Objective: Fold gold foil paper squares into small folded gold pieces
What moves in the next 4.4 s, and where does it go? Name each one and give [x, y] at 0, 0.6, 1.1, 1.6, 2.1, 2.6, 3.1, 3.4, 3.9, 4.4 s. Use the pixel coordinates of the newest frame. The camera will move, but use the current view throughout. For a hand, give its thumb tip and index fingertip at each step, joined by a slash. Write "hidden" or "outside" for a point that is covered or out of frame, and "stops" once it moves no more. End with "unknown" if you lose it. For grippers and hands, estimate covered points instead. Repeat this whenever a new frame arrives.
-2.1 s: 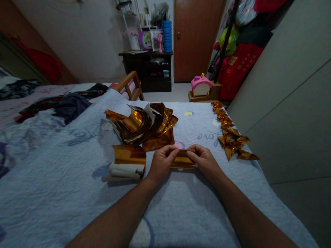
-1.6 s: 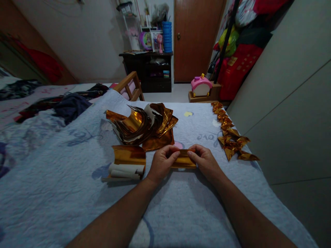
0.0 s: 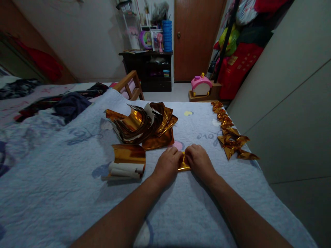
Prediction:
gold foil paper sheet: [184, 163] [184, 161] [183, 161] [184, 162] [184, 161] [184, 155] [184, 160] [182, 163] [183, 159] [187, 158]
left hand: [180, 158]/[182, 161] [181, 167]/[184, 159] [178, 169]/[186, 159] [177, 169]/[186, 161] [182, 174]/[186, 161] [182, 162]/[182, 161] [183, 159]/[184, 165] [181, 155]/[181, 165] [176, 147]/[174, 159] [171, 143]/[175, 150]
right hand: [188, 154]/[186, 156] [182, 162]/[183, 158] [181, 167]/[186, 157] [195, 166]/[193, 150] [190, 172]/[185, 164] [189, 160]/[185, 161] [185, 160]/[185, 165] [190, 157]/[191, 161] [198, 147]/[196, 147] [191, 154]/[192, 155]

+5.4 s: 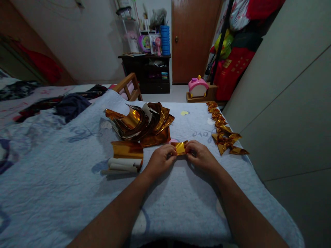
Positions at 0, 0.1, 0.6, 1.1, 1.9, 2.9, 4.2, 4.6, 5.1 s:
left hand: [175, 157]/[177, 159] [175, 159]/[177, 161] [174, 157]/[175, 159] [173, 156]/[172, 158] [172, 155]/[170, 158] [177, 160]/[180, 161] [179, 169]/[185, 162] [179, 171]/[184, 162] [174, 156]/[173, 157]

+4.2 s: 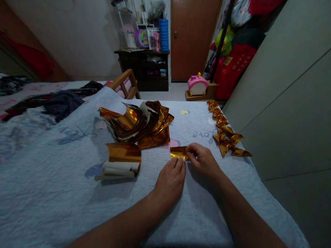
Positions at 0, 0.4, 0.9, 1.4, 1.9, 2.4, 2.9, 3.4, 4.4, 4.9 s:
gold foil paper sheet: [180, 153] [180, 153] [178, 153] [177, 153] [176, 153] [178, 154] [179, 153] [181, 152] [183, 161] [182, 152]
left hand: [179, 171]/[185, 164] [179, 174]/[184, 163] [174, 158]/[173, 158] [173, 157]/[171, 159] [173, 157]/[170, 153] [171, 158]/[171, 151] [171, 158]/[171, 152] [175, 159]/[172, 144] [180, 155]/[178, 149] [180, 152]/[176, 144]
right hand: [190, 153]/[186, 154] [185, 158]/[182, 159] [184, 157]/[182, 158] [182, 157]/[182, 157] [177, 156]/[180, 156] [185, 157]/[183, 141] [194, 157]/[189, 140] [189, 156]/[188, 149] [188, 152]/[190, 152] [195, 145]/[191, 146]

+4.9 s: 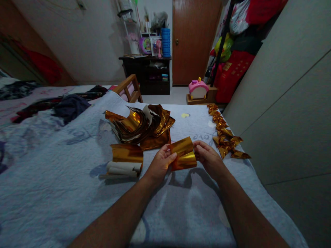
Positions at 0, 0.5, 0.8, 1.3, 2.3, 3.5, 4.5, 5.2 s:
left hand: [180, 153]/[177, 146] [183, 155]/[180, 144] [184, 156]/[180, 146] [180, 158]/[172, 141] [174, 161]/[179, 160] [176, 153]/[178, 159] [176, 158]/[174, 155] [178, 152]/[179, 148]
right hand: [195, 146]/[192, 147] [177, 179]/[177, 152] [182, 154]/[181, 149] [189, 151]/[188, 154] [190, 166]/[183, 163] [188, 153]/[187, 159] [188, 156]/[191, 153] [188, 153]/[185, 151]

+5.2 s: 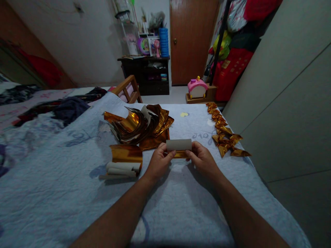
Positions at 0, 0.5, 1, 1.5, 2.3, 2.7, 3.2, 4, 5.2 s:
left hand: [177, 151]/[178, 147] [177, 146]/[177, 145] [177, 146]/[176, 145] [172, 146]/[172, 146] [176, 151]/[175, 151] [176, 152]/[174, 156] [176, 154]/[175, 158] [177, 155]/[177, 157] [176, 150]/[176, 149]
right hand: [186, 152]/[184, 150] [182, 154]/[180, 150] [183, 149]/[183, 152] [185, 149]/[183, 149] [184, 149]/[181, 149] [181, 152]/[178, 151] [180, 152]/[177, 153] [179, 154]/[176, 152] [187, 150]/[188, 154]

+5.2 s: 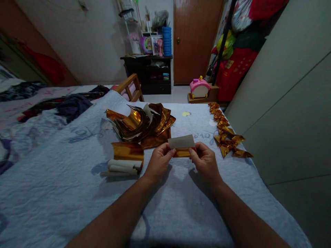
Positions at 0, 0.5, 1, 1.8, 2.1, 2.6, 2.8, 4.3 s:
gold foil paper sheet: [181, 146] [180, 147] [181, 147] [181, 154] stops
left hand: [178, 149]/[177, 148] [180, 151]/[178, 148] [176, 149]/[175, 151] [173, 157]/[175, 155] [173, 158]/[175, 159] [175, 159]/[179, 162] [176, 161]/[178, 161] [172, 162]/[178, 161]
right hand: [189, 149]/[190, 153] [188, 152]/[187, 156] [189, 149]/[191, 152] [190, 156]/[189, 152] [190, 157]/[188, 156] [189, 155]/[187, 159] [188, 157]/[187, 158] [196, 160]/[195, 149]

